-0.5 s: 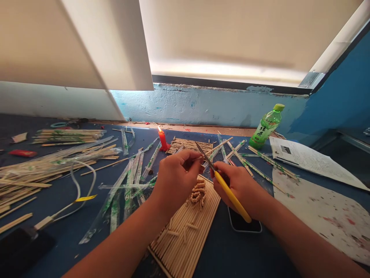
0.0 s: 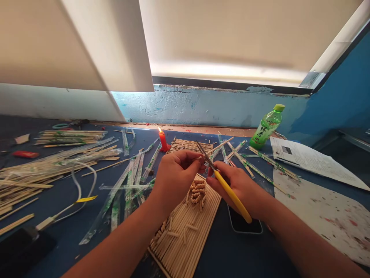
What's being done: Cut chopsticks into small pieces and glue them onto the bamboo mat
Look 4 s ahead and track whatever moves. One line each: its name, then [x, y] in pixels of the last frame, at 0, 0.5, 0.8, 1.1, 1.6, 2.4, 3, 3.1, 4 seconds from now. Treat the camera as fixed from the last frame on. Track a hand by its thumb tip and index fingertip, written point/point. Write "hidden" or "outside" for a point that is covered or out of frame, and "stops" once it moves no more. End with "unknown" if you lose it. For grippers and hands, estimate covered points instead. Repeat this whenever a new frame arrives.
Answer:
scissors with yellow and red handles: [220, 178] [220, 179] [216, 178] [215, 179] [255, 151] [270, 158] [265, 151] [263, 149] [225, 176]
wooden chopstick: [219, 147] [217, 148] [215, 147] [216, 145] [228, 149] [226, 158] [228, 156] [226, 150] [221, 145]
left hand: [206, 160]/[205, 160] [205, 163]/[206, 159] [205, 157]/[204, 160] [202, 157]/[202, 157] [209, 161]/[213, 164] [212, 164]/[216, 171] [214, 167]/[219, 167] [211, 163]/[214, 164] [208, 163]/[210, 158]
right hand: [207, 181]/[216, 184] [211, 181]/[217, 186] [204, 182]/[210, 180] [205, 183]/[207, 173] [232, 149]/[235, 144] [242, 152]/[253, 149] [242, 146]/[249, 143] [240, 145]/[245, 142] [210, 179]/[206, 178]

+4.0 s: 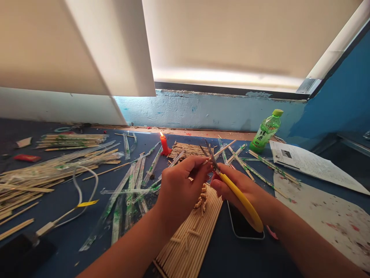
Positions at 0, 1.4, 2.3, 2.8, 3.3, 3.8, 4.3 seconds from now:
left hand: [210, 167]/[212, 163] [209, 165]/[210, 162] [210, 164]/[208, 164] [210, 164]/[208, 165] [209, 164]/[208, 166] [208, 165]/[208, 166] [207, 160]/[206, 164]
right hand: [212, 184]/[208, 182] [208, 186]/[214, 189] [207, 184]/[214, 187] [209, 182]/[211, 185] [211, 183]/[215, 187] [212, 182]/[217, 188] [207, 184]/[211, 182]

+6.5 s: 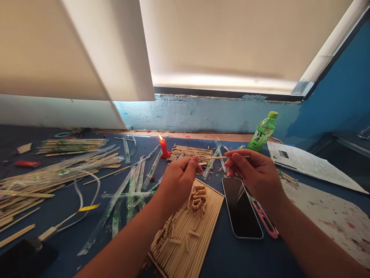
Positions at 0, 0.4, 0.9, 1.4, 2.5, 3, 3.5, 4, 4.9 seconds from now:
scissors with yellow and red handles: hidden hidden hidden [240, 166] [227, 180] [228, 179] [227, 180] [225, 182] [221, 183]
wooden chopstick: [228, 158] [226, 167] [226, 168] [222, 159] [214, 149] [215, 151] [217, 153] [213, 152] [211, 151]
left hand: [200, 158]/[202, 175] [214, 171]/[217, 192] [217, 172]/[217, 192] [211, 170]/[209, 184] [202, 164]/[200, 175] [204, 167]/[201, 179] [206, 168]/[202, 180] [204, 166]/[202, 180] [207, 164]/[205, 169]
right hand: [233, 157]/[226, 157] [232, 158]/[228, 166] [230, 159]/[226, 165] [243, 170]/[244, 164] [229, 206]/[214, 182] [224, 204]/[215, 185] [221, 201]/[217, 191] [224, 197]/[222, 193] [212, 193]/[210, 184]

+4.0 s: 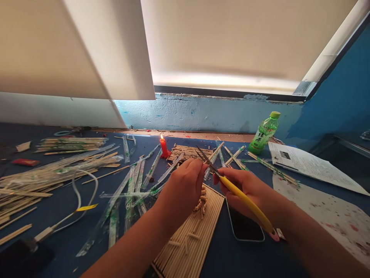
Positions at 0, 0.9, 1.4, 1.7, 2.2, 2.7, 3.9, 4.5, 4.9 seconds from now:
scissors with yellow and red handles: [227, 183] [222, 184] [223, 186] [221, 184] [221, 185] [220, 186] [219, 184] [242, 163] [248, 164]
wooden chopstick: [214, 152] [212, 152] [213, 155] [214, 152] [212, 154] [213, 156] [211, 152] [206, 151] [213, 159]
left hand: [205, 167]/[203, 181] [208, 165]/[206, 169] [208, 167]/[206, 173] [207, 162]/[206, 169] [208, 165]/[204, 169] [206, 166]/[206, 169] [205, 164]/[203, 166] [200, 161]/[198, 165] [201, 164]/[200, 169]
right hand: [225, 199]/[223, 194] [213, 195]/[211, 185] [216, 196]/[212, 189] [216, 192]/[211, 185] [209, 197]/[211, 187] [216, 192]/[216, 193] [208, 191]/[208, 179] [243, 165]/[240, 155] [225, 163]/[225, 145]

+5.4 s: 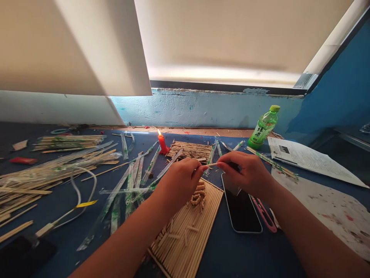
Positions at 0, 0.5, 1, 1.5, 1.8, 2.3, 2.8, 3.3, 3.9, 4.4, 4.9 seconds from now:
scissors with yellow and red handles: [246, 158] [246, 158] [246, 158] [246, 158] [246, 158] [246, 158] [240, 159] [240, 160] [230, 157] [217, 177] [216, 178]
wooden chopstick: [213, 164] [212, 162] [214, 158] [212, 165] [210, 169] [212, 166] [192, 153] [198, 154] [195, 146] [202, 146] [205, 150]
short cut chopstick piece: hidden hidden [202, 160] [196, 213] [193, 213] stops
left hand: [206, 168]/[200, 181] [205, 164]/[207, 169] [202, 164]/[198, 178] [190, 217]/[192, 228] [201, 200]/[192, 206] [208, 177]/[207, 180] [198, 163]/[193, 163] [201, 165]/[197, 163] [197, 157]/[194, 153] [199, 158]/[196, 157] [200, 160]/[198, 161]
right hand: [220, 165]/[218, 166] [218, 165]/[216, 168] [221, 162]/[216, 166] [216, 167]/[214, 170] [214, 171]/[212, 174] [218, 164]/[213, 160] [243, 163]/[241, 160] [244, 163]/[245, 158] [225, 173]/[220, 150] [214, 189]/[207, 163] [210, 192]/[204, 169]

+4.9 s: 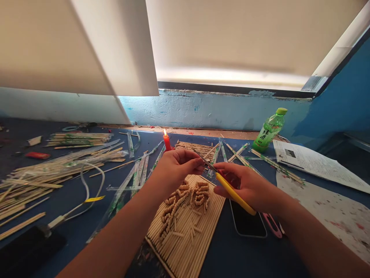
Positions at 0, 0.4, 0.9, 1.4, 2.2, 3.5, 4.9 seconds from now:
left hand: [206, 160]/[203, 162] [206, 160]/[204, 162] [190, 213]/[201, 220] [200, 210]/[205, 212] [206, 161]/[204, 163] [207, 164]/[206, 164] [209, 169]/[208, 169]
right hand: [215, 193]/[209, 170] [218, 190]/[210, 172] [222, 185]/[216, 166] [222, 185]/[216, 166] [220, 190]/[213, 172] [216, 186]/[210, 172] [215, 188]/[211, 177]

